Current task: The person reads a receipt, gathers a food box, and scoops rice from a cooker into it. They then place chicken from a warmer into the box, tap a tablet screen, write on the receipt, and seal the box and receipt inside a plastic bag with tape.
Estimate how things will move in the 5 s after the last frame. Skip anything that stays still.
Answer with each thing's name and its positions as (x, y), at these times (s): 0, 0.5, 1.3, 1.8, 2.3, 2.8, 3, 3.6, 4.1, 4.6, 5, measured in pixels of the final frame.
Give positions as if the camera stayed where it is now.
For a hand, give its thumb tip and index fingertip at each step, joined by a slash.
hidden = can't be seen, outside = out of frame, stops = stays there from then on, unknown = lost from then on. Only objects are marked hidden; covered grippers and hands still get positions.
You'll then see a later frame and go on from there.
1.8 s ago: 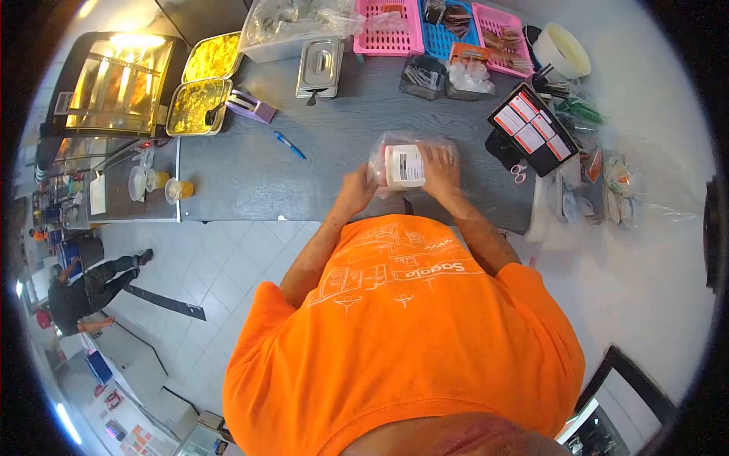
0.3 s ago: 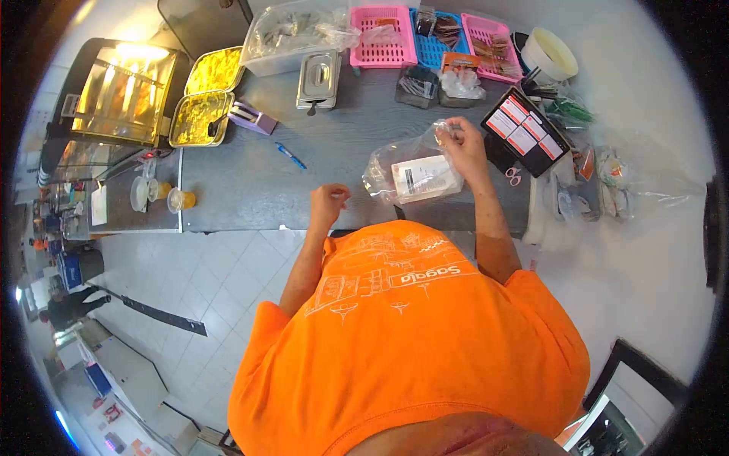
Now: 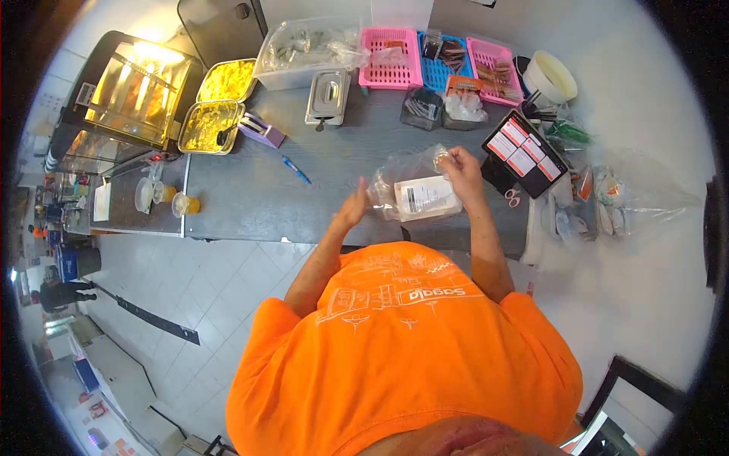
red and white food box with label: (427, 196) (416, 183) (415, 173) (406, 185) (399, 180) (397, 187) (401, 190) (427, 160) (404, 132) (373, 168) (378, 183)
clear plastic bag: (415, 187) (421, 172) (402, 160) (402, 176) (399, 173) (397, 165) (394, 170) (400, 159) (377, 115) (369, 173) (366, 185)
left hand: (374, 189)/(366, 195) (384, 147)/(389, 146) (350, 152)/(358, 139) (349, 152)/(353, 147) (348, 143)/(338, 122) (399, 202)/(401, 178) (405, 194)/(408, 170) (403, 148)/(411, 142) (377, 106)/(371, 113) (362, 172)/(354, 168) (367, 196)/(366, 194)
right hand: (439, 158)/(444, 159) (463, 154)/(471, 148) (394, 188)/(377, 164) (416, 193)/(411, 168) (454, 172)/(459, 160) (398, 194)/(402, 168) (398, 190)/(398, 170) (420, 184)/(427, 155) (409, 143)/(416, 111) (416, 99)/(417, 99) (403, 116)/(405, 118)

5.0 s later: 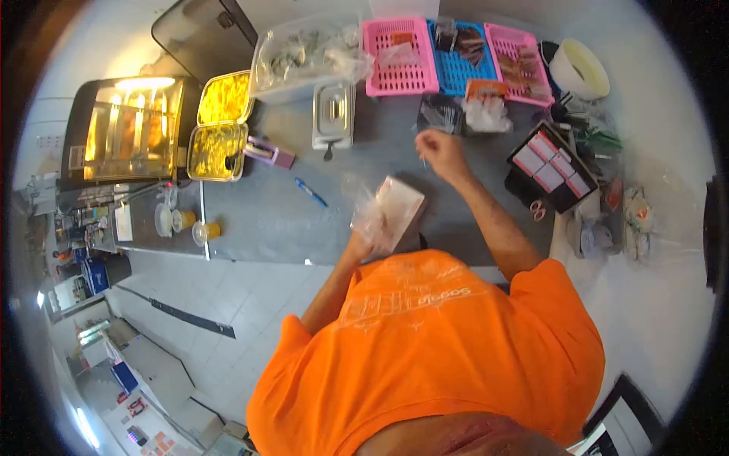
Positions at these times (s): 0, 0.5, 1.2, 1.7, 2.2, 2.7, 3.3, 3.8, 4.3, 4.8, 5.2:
red and white food box with label: (395, 212) (391, 210) (387, 216) (386, 219) (387, 222) (384, 224) (385, 223) (395, 216) (432, 222) (437, 210) (437, 210)
clear plastic bag: (383, 213) (388, 223) (371, 217) (371, 217) (370, 218) (369, 220) (369, 220) (378, 214) (431, 213) (442, 204) (442, 204)
left hand: (385, 227)/(384, 222) (375, 227)/(379, 219) (378, 222)/(378, 224) (376, 223)/(377, 226) (374, 223)/(376, 227) (373, 226)/(373, 229) (372, 226)/(373, 229) (378, 224)/(384, 221) (429, 234)/(414, 211) (498, 333)/(500, 314) (461, 304)/(467, 290)
right hand: (418, 145)/(420, 144) (395, 222)/(397, 218) (385, 216)/(386, 216) (383, 221)/(385, 218) (384, 221)/(385, 220) (380, 226)/(381, 226) (374, 232)/(378, 230) (383, 241)/(391, 241) outside outside (526, 438)/(529, 439)

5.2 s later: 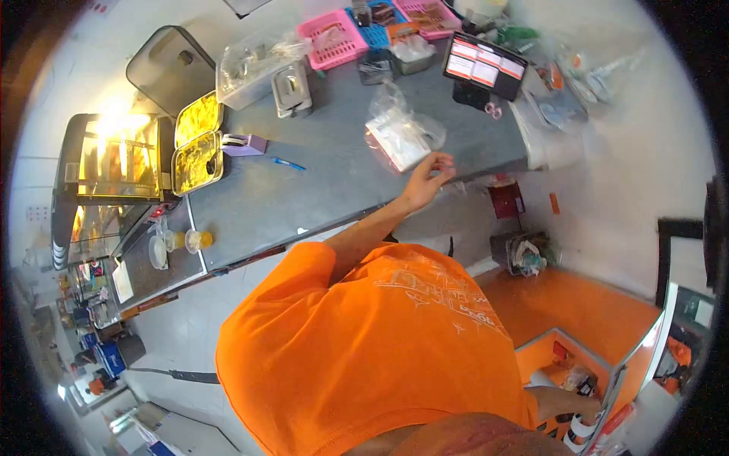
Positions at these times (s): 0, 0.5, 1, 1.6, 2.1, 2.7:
long white paper receipt: hidden (609, 172) (249, 168) (236, 168) (250, 170) (230, 180)
left hand: (452, 173)/(451, 160) (401, 130)/(415, 126) (233, 175)/(239, 170) (232, 167)/(237, 164) (250, 171)/(258, 167) (220, 185)/(230, 175)
right hand: (605, 331)/(607, 332) (560, 175)/(570, 167) (236, 140)/(239, 143) (266, 146)/(271, 146) (223, 130)/(233, 130) (258, 147)/(260, 151)

